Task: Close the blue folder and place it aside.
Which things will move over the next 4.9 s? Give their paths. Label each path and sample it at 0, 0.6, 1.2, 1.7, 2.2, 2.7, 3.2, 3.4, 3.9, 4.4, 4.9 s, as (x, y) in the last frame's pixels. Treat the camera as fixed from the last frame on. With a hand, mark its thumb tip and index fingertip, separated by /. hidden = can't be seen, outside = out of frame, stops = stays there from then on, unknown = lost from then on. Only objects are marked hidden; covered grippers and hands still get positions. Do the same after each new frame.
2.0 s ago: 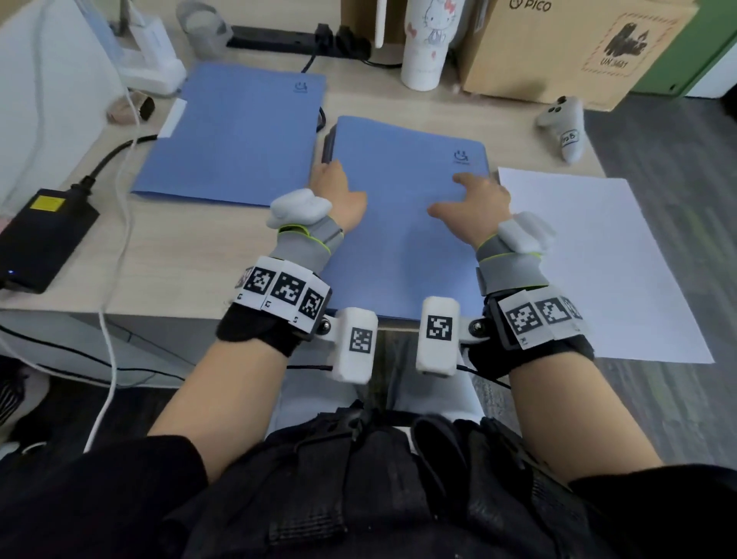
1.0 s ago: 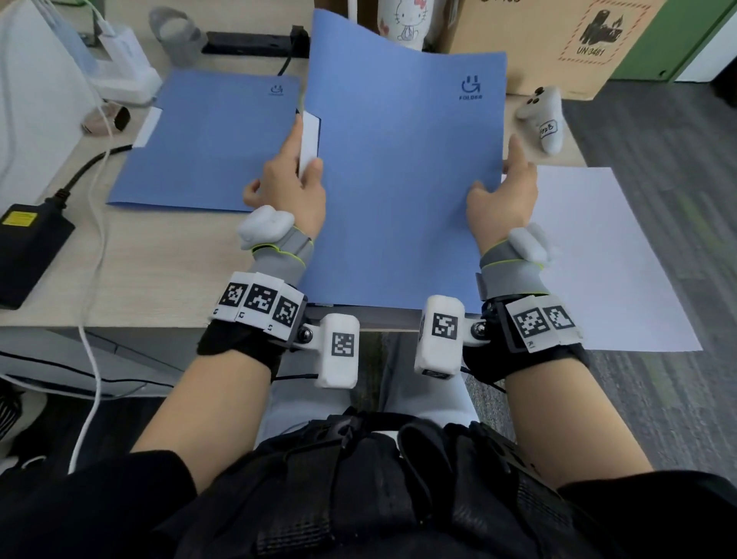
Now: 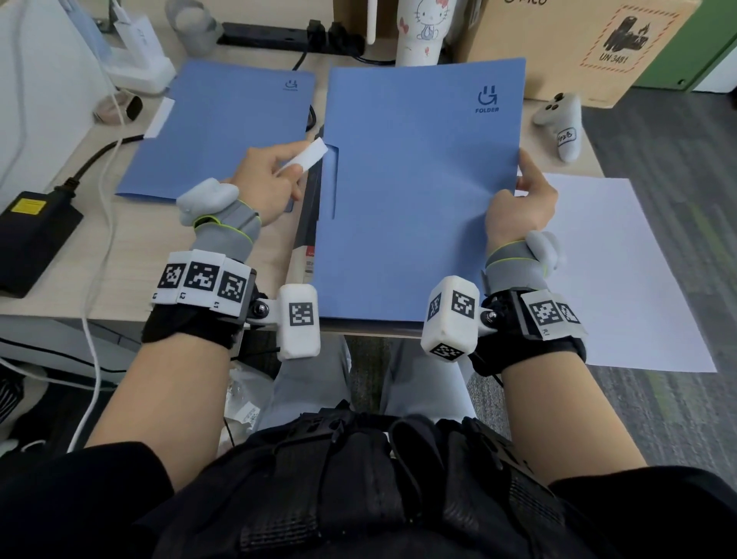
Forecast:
blue folder with white clip: (415, 194) (424, 200) (415, 219) (422, 224) (433, 226) (402, 205) (335, 202) (324, 200) (343, 205) (352, 210) (342, 216)
left hand: (295, 163)/(312, 135) (250, 130)/(252, 121) (342, 189)/(329, 177) (371, 220)/(359, 209) (393, 203)/(374, 214) (374, 151)/(379, 145) (119, 65)/(144, 63) (85, 127)/(112, 98) (54, 164)/(94, 169) (259, 237)/(254, 197) (304, 228)/(293, 187)
right hand: (507, 203)/(513, 150) (514, 217)/(516, 163) (502, 209)/(500, 180) (494, 227)/(492, 189) (528, 207)/(521, 182) (399, 143)/(386, 142) (217, 168)/(257, 114) (202, 201)/(242, 153) (215, 234)/(260, 181) (249, 223)/(282, 188) (340, 183)/(338, 166)

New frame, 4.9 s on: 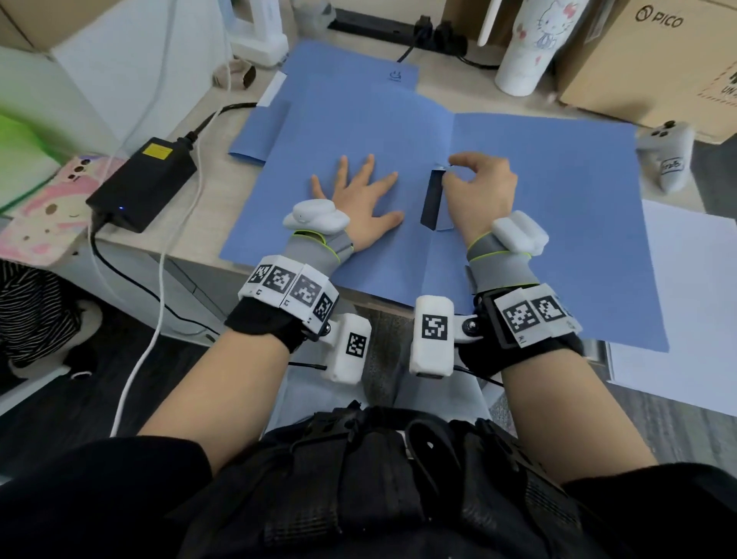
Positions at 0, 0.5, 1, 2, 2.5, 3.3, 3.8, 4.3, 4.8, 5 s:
blue folder with white clip: (441, 207) (447, 211) (439, 209) (419, 194) (392, 189) stops
bunch of white paper sheets: (693, 305) (693, 305) (693, 305) (693, 305) (693, 305) (675, 296) (688, 259) (687, 252) stops
left hand: (401, 213)/(395, 172) (422, 206)/(418, 173) (421, 208)/(418, 175) (565, 232)/(569, 206) (658, 303)/(660, 264) (661, 311)/(661, 272) (703, 265)/(685, 277) (686, 265)/(678, 281) (700, 270)/(679, 282) (692, 268)/(680, 282)
right hand: (451, 174)/(448, 158) (476, 211)/(457, 182) (435, 211)/(438, 180) (625, 216)/(611, 211) (685, 297)/outside outside (734, 279)/(720, 260) (701, 285)/(708, 265) (690, 281)/(703, 265) (691, 281)/(703, 265)

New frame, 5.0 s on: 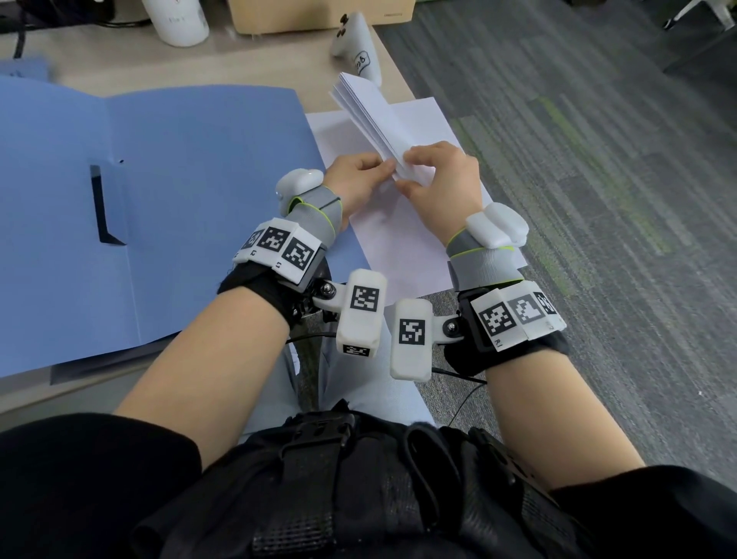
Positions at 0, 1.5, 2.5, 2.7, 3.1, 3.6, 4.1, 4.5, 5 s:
blue folder with white clip: (122, 214) (122, 214) (122, 214) (122, 214) (122, 214) (122, 214) (140, 224) (139, 226) (139, 220)
bunch of white paper sheets: (386, 150) (399, 186) (212, 17) (218, 55) (197, 68) (191, 107) (209, 177) (211, 180) (217, 194)
left hand: (395, 164)/(387, 184) (377, 131)/(387, 147) (101, 39)/(106, 22) (130, 102)/(128, 117) (111, 128)/(126, 157) (74, 146)/(111, 144) (91, 200)/(106, 177) (91, 222)/(114, 186) (110, 234)/(144, 203)
right hand: (396, 177)/(404, 156) (458, 185)/(458, 165) (355, 67)/(355, 28) (297, 127)/(308, 139) (280, 132)/(290, 136) (266, 143)/(280, 133) (276, 201)/(293, 193) (277, 205)/(300, 195) (264, 216)/(307, 185)

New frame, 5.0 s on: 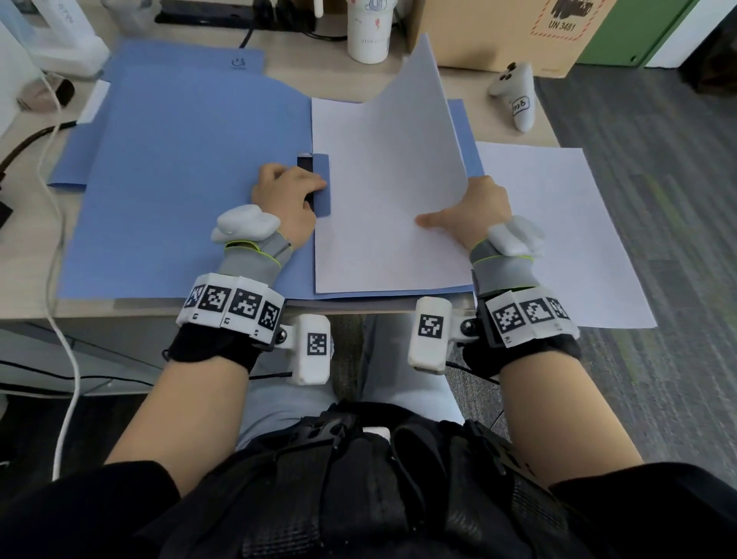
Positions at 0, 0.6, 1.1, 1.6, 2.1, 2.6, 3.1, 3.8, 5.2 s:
blue folder with white clip: (302, 194) (304, 191) (304, 191) (288, 178) (282, 162) (395, 116) (423, 164) (401, 192) (391, 203)
left hand: (294, 198)/(322, 180) (320, 208)/(322, 182) (187, 210)/(151, 166) (11, 178)/(69, 199) (151, 146)/(147, 64) (375, 167)/(370, 102) (423, 199)/(427, 168) (403, 219)/(405, 200) (274, 150)/(281, 144)
right hand: (416, 215)/(455, 199) (355, 213)/(347, 187) (270, 214)/(299, 217) (243, 203)/(289, 195) (272, 173)/(294, 200) (395, 139)/(389, 115) (579, 142)/(515, 125) (502, 208)/(498, 197) (429, 181)/(462, 174)

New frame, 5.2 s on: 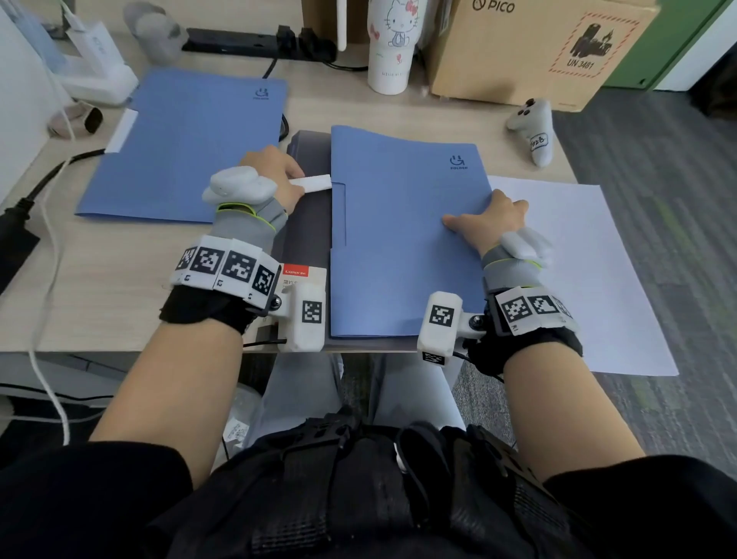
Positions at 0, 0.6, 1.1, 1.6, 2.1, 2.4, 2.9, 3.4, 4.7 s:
blue folder with white clip: (408, 234) (405, 232) (410, 210) (409, 206) (405, 197) (386, 196) (307, 208) (224, 166) (189, 138)
left hand: (297, 185)/(303, 178) (288, 178)/(303, 194) (305, 159)/(313, 184) (293, 102)/(319, 146) (298, 131)/(321, 164) (322, 203)/(322, 180) (244, 222)/(245, 219) (137, 181)/(126, 159) (149, 143)/(130, 117)
right hand: (448, 217)/(480, 209) (439, 216)/(475, 208) (472, 195)/(488, 195) (478, 189)/(488, 183) (475, 188)/(484, 181) (457, 187)/(472, 173) (400, 188)/(397, 157) (292, 158)/(300, 132) (225, 161)/(245, 147)

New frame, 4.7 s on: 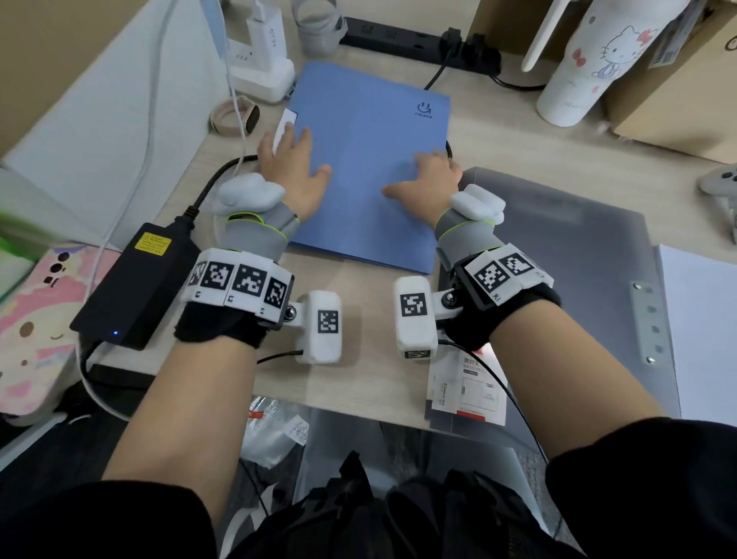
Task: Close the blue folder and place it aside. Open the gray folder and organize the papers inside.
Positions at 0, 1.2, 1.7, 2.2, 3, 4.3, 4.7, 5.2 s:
blue folder with white clip: (363, 164) (385, 189) stops
translucent gray folder: (553, 288) (544, 307) (581, 288) (599, 295) (655, 307) (532, 331) (515, 295) (512, 279)
left hand: (321, 164)/(301, 128) (498, 301)/(460, 259) (511, 259)/(480, 214) (533, 263)/(512, 230) (572, 295)/(525, 245) (356, 252)/(362, 251) (276, 275)/(300, 260) (286, 251)/(297, 264)
right hand: (387, 189)/(405, 173) (605, 345)/(633, 325) (679, 329)/(723, 297) (722, 350)/outside outside (380, 269)/(371, 223) (361, 273)/(378, 218) (412, 244)/(474, 204)

